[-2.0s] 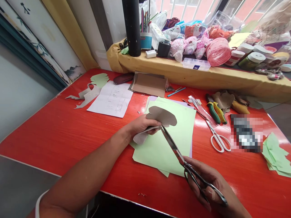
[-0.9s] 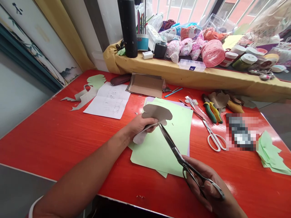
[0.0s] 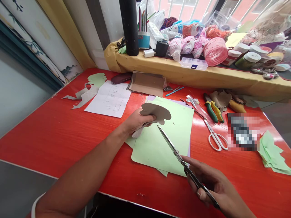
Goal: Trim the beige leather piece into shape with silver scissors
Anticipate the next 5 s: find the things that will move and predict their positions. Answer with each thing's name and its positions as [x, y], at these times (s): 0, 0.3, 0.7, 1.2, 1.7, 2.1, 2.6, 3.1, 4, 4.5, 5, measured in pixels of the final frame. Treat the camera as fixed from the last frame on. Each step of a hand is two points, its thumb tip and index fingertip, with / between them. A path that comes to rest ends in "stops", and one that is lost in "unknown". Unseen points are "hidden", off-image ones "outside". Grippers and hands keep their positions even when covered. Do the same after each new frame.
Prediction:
beige leather piece: [154, 114] [154, 114] [152, 111] [149, 109] [148, 108] [147, 99] [152, 102] stops
silver scissors with dark handles: [183, 163] [183, 159] [181, 156] [175, 143] [177, 140] [178, 140] [177, 141] [174, 137] stops
right hand: [194, 186]/[179, 158] [195, 181]/[180, 154] [189, 172]/[175, 149] [179, 155]/[169, 138] [179, 146]/[170, 134] [179, 146]/[170, 133] [178, 148]/[169, 134] [187, 150]/[170, 134] [188, 145]/[169, 135] stops

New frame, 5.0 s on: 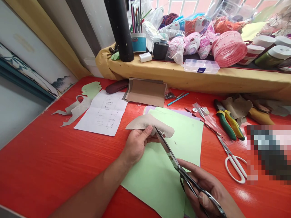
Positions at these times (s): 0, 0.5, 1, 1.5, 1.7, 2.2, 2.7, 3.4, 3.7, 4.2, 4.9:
beige leather piece: [150, 123] [150, 122] [150, 122] [151, 123] [151, 123] [151, 123] [151, 122] [152, 124] [152, 124] [151, 122] [141, 123]
left hand: [156, 124]/[158, 130] [156, 124]/[158, 130] [155, 123]/[158, 129] [155, 125]/[160, 130] [155, 125]/[159, 131] [155, 124]/[159, 128] [155, 123]/[158, 128] [156, 125]/[160, 131] [156, 125]/[160, 130] [155, 125]/[155, 126] [152, 124]/[151, 129]
right hand: [199, 194]/[171, 161] [194, 188]/[174, 163] [192, 190]/[174, 163] [201, 195]/[175, 163] [200, 191]/[176, 163] [190, 189]/[173, 164] [201, 197]/[174, 164] [200, 195]/[172, 162] [199, 194]/[175, 164] [195, 190]/[173, 162] [193, 199]/[172, 161]

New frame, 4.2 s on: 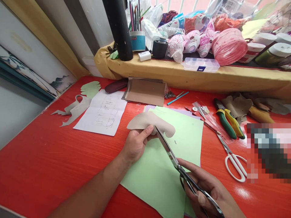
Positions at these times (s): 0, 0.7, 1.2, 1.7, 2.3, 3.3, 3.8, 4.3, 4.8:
beige leather piece: [151, 122] [140, 122] [139, 122] [137, 122] [141, 124] [141, 126] [142, 130] stops
silver scissors with dark handles: [179, 167] [178, 170] [178, 171] [176, 175] [176, 175] [178, 176] stops
left hand: [155, 124]/[155, 125] [152, 123]/[151, 128] [149, 123]/[151, 129] [147, 122]/[150, 132] [152, 125]/[154, 132] [154, 126]/[155, 131] [158, 128]/[159, 132] [158, 130]/[162, 138] [157, 129]/[159, 135]
right hand: [195, 189]/[173, 161] [193, 198]/[171, 160] [188, 196]/[171, 159] [179, 196]/[167, 159] [176, 195]/[166, 158] [180, 193]/[168, 157] [179, 190]/[168, 156] [180, 191]/[168, 155] [177, 190]/[168, 157]

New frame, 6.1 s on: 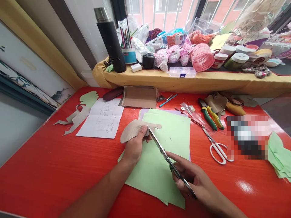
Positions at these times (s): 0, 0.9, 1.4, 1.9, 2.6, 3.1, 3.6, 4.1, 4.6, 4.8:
beige leather piece: [137, 129] [134, 127] [131, 127] [138, 134] [157, 141] [172, 140] [175, 143] [173, 141] [180, 140] [182, 141]
silver scissors with dark handles: [171, 165] [171, 163] [175, 153] [175, 155] [194, 190] stops
left hand: [147, 124]/[149, 132] [143, 122]/[144, 131] [141, 122]/[142, 124] [151, 130]/[153, 134] [166, 148]/[157, 156] [172, 153]/[163, 154] [169, 151]/[162, 153] [159, 148]/[155, 149] [156, 143]/[158, 145] [167, 152]/[165, 151]
right hand: [175, 180]/[163, 154] [180, 180]/[163, 153] [175, 163]/[170, 144] [179, 167]/[169, 148] [188, 137]/[169, 154] [175, 141]/[177, 152] [176, 141]/[178, 154] [176, 144]/[178, 156] [180, 141]/[181, 156] [182, 141]/[181, 154]

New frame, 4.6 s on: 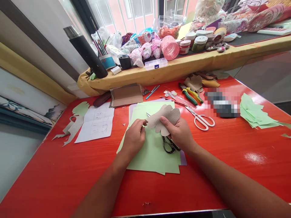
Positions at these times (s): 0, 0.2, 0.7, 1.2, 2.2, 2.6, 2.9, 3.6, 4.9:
beige leather piece: [163, 119] [164, 118] [162, 120] [178, 109] [150, 121] [150, 121] [150, 122] [145, 133] [152, 130]
left hand: [146, 128]/[148, 129] [155, 132]/[154, 132] [155, 128]/[152, 132] [136, 117]/[135, 123] [138, 116]/[134, 121] [138, 117]/[135, 121] [138, 118]/[135, 121] [147, 124]/[148, 120] [153, 126]/[150, 120]
right hand: [159, 116]/[165, 129] [160, 116]/[165, 128] [158, 117]/[164, 129] [170, 107]/[175, 119] [161, 115]/[163, 122] [162, 114]/[165, 121] [163, 113]/[165, 121] [160, 117]/[162, 127] [160, 115]/[162, 122]

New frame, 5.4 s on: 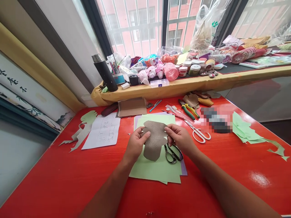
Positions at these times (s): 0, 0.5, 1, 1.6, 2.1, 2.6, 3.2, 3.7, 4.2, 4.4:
beige leather piece: [154, 139] [155, 152] [157, 150] [163, 135] [149, 136] [151, 138] [144, 132] stops
silver scissors with dark handles: [170, 151] [170, 151] [170, 151] [170, 151] [170, 151] [170, 151] [164, 145] [164, 146] [168, 150] [171, 148]
left hand: [153, 131]/[151, 129] [157, 140]/[156, 143] [154, 134]/[151, 135] [147, 128]/[162, 139] [151, 131]/[152, 129] [153, 133]/[153, 131] [143, 127]/[145, 124] stops
right hand: [164, 127]/[166, 133] [163, 129]/[161, 132] [159, 134]/[162, 137] [168, 125]/[170, 126] [157, 136]/[159, 140] [158, 134]/[160, 139] [171, 156]/[168, 150] [170, 157]/[165, 148] [169, 153]/[169, 145] [171, 148]/[171, 142]

